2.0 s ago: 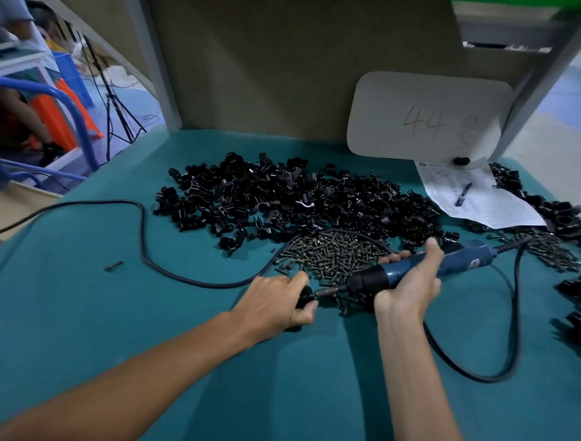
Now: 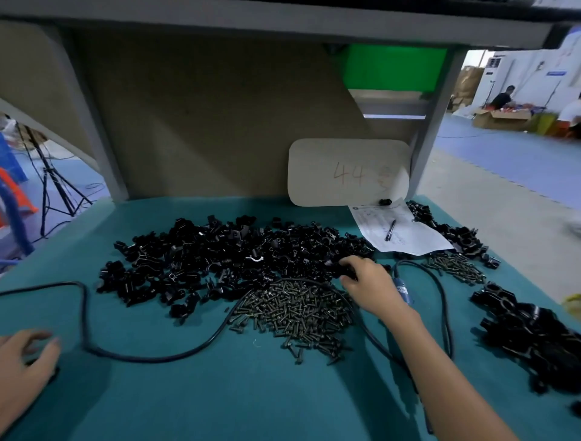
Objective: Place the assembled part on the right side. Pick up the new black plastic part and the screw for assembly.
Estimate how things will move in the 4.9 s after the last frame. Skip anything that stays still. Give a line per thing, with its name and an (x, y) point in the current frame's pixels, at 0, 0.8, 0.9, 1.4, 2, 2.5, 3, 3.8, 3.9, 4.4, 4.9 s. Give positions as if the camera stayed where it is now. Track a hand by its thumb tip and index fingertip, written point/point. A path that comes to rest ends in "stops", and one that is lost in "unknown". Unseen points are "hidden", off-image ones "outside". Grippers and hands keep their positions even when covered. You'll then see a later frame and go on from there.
black clamp half: (348, 270) (323, 273) (316, 280) (296, 299) (295, 303) (306, 303) (296, 305) (276, 307) (274, 309) (269, 313) (268, 316)
black clamp half: hidden hidden (232, 275) (256, 306) (258, 336) (249, 330) (246, 314) (261, 312) (261, 314) (258, 319) (257, 322)
left hand: (52, 339)/(41, 349) (234, 278)/(237, 270) (228, 271)/(232, 264) (255, 279)/(256, 297) (277, 341)/(273, 331) (263, 334)/(268, 328) (270, 319)/(256, 309) (269, 312)/(273, 294) (272, 315)/(273, 291) (274, 321)/(269, 299) (275, 324)/(269, 303)
right hand: (342, 276)/(341, 261) (329, 268)/(317, 268) (324, 277)/(312, 274) (294, 302)/(292, 288) (300, 293)/(292, 289) (299, 298)/(299, 288) (288, 301)/(290, 286) (278, 311)/(275, 292) (278, 309)/(273, 293) (277, 312)/(273, 304) (278, 316)/(273, 309)

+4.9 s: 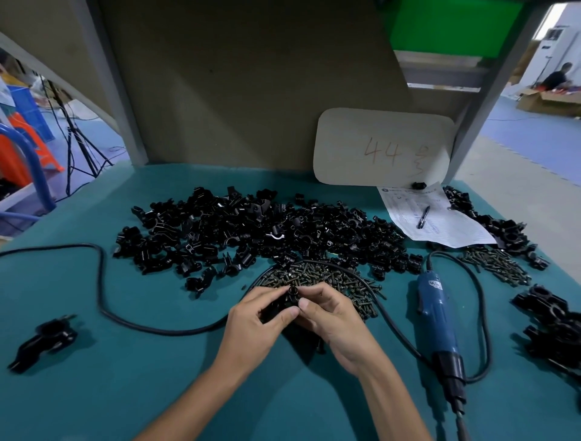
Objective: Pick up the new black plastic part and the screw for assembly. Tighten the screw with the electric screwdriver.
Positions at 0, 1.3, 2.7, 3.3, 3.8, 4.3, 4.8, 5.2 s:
blue electric screwdriver: (440, 327) (440, 327) (440, 327) (440, 327) (440, 327) (434, 313) (400, 296) (401, 298)
black clamp half: (289, 300) (287, 304) (287, 311) (289, 312) (285, 311) (290, 314) (290, 315) (294, 322)
black clamp half: (277, 306) (279, 308) (280, 312) (283, 313) (280, 311) (284, 314) (285, 315) (289, 321)
left hand: (296, 309)/(291, 286) (297, 311)/(291, 285) (299, 311)/(290, 288) (300, 314)/(293, 289) (298, 313)/(291, 288) (301, 315)/(294, 289) (302, 317)/(297, 291) (306, 324)/(301, 296)
right hand: (299, 301)/(295, 293) (301, 302)/(295, 297) (307, 306)/(308, 307) (306, 292)/(313, 313) (336, 291)/(341, 278) (424, 293)/(419, 293) (400, 281)/(406, 271) (406, 282)/(415, 278)

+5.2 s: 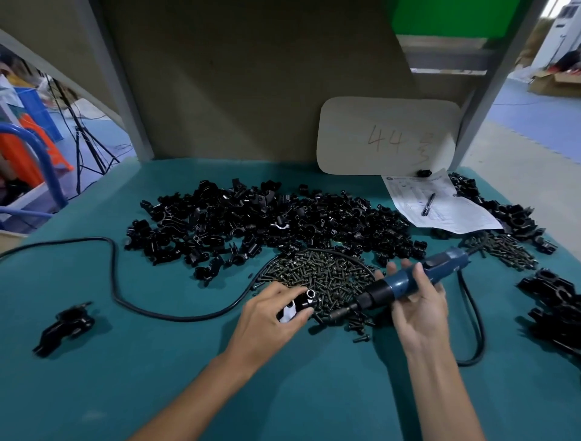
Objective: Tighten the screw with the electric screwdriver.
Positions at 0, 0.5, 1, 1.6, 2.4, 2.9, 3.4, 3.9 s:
right hand: (409, 267)/(419, 263) (414, 269)/(409, 268) (412, 270)/(407, 268) (430, 268)/(415, 268) (425, 263)/(406, 261) (420, 268)/(405, 265) (419, 266)/(407, 266) (402, 271)/(414, 276)

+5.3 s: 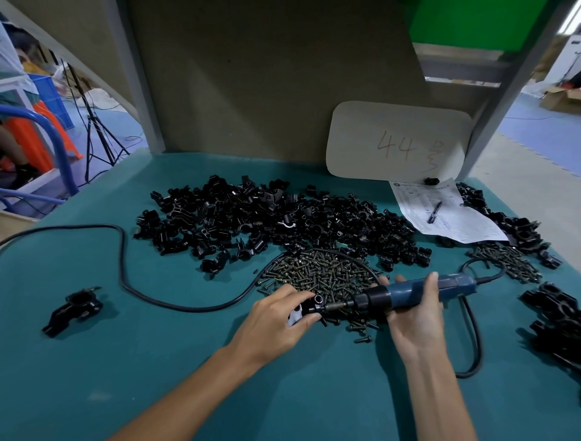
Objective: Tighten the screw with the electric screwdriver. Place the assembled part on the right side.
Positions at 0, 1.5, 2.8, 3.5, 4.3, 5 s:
blue electric screwdriver: (409, 293) (408, 294) (398, 285) (399, 283) (433, 322) (433, 322)
black clamp half: (309, 310) (309, 312) (296, 312) (303, 406) (305, 349) (307, 306)
black clamp half: (303, 310) (304, 312) (289, 303) (307, 367) (286, 322) (290, 310)
left hand: (320, 312)/(314, 288) (321, 314)/(319, 292) (308, 293)/(309, 300) (313, 307)/(301, 316) (287, 302)/(296, 300) (320, 321)/(311, 285)
right hand: (428, 272)/(421, 276) (432, 274)/(414, 272) (425, 269)/(403, 266) (406, 266)/(403, 265) (374, 299)/(378, 269) (318, 307)/(312, 298)

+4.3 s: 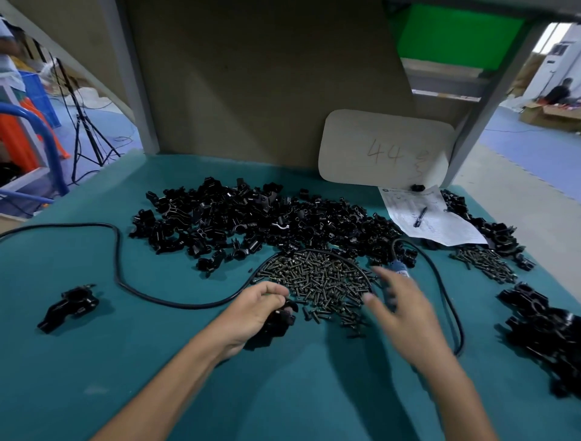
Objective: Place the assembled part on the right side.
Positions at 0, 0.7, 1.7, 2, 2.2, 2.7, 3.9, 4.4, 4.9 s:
black clamp half: (299, 342) (301, 302) (299, 303) (296, 304) (286, 299) (283, 300) (295, 306) stops
black clamp half: (281, 318) (285, 305) (293, 301) (291, 301) (283, 295) (281, 297) (291, 304) stops
left hand: (281, 299)/(290, 297) (313, 316)/(305, 282) (314, 310)/(309, 282) (309, 307)/(304, 286) (303, 299)/(298, 283) (298, 297)/(292, 281) (306, 306)/(302, 285) (307, 312)/(305, 291) (307, 309)/(306, 289)
right hand: (364, 295)/(368, 267) (311, 303)/(305, 295) (312, 289)/(309, 306) (313, 290)/(310, 308) (338, 310)/(338, 292) (345, 324)/(345, 323) (312, 299)/(307, 296) (311, 294)/(314, 313) (310, 300)/(310, 309)

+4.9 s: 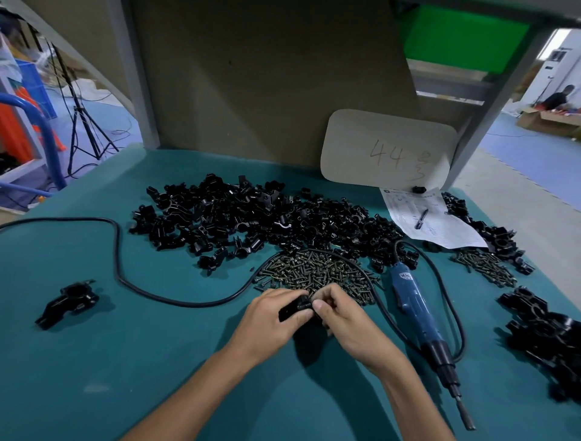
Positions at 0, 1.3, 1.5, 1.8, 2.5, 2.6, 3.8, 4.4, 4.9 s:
blue electric screwdriver: (421, 318) (401, 292) (403, 294) (399, 291) (389, 288) (389, 290) (387, 292) (387, 292) (392, 292)
black clamp half: (298, 309) (296, 310) (296, 310) (297, 313) (294, 312) (293, 313) (297, 316) (296, 314) (285, 286)
black clamp half: (293, 306) (292, 307) (292, 308) (293, 311) (290, 310) (290, 311) (294, 313) (293, 312) (282, 282)
left hand: (310, 310)/(309, 290) (312, 311)/(307, 288) (312, 310)/(307, 289) (312, 314)/(310, 295) (306, 311)/(303, 289) (307, 314)/(304, 291) (308, 319)/(304, 294) (307, 320)/(303, 295) (281, 263)/(288, 263)
right hand: (313, 300)/(313, 310) (421, 265)/(411, 277) (423, 271)/(413, 281) (418, 269)/(404, 275) (408, 269)/(388, 272) (407, 272)/(390, 275) (410, 273)/(389, 276) (411, 275)/(391, 277) unknown

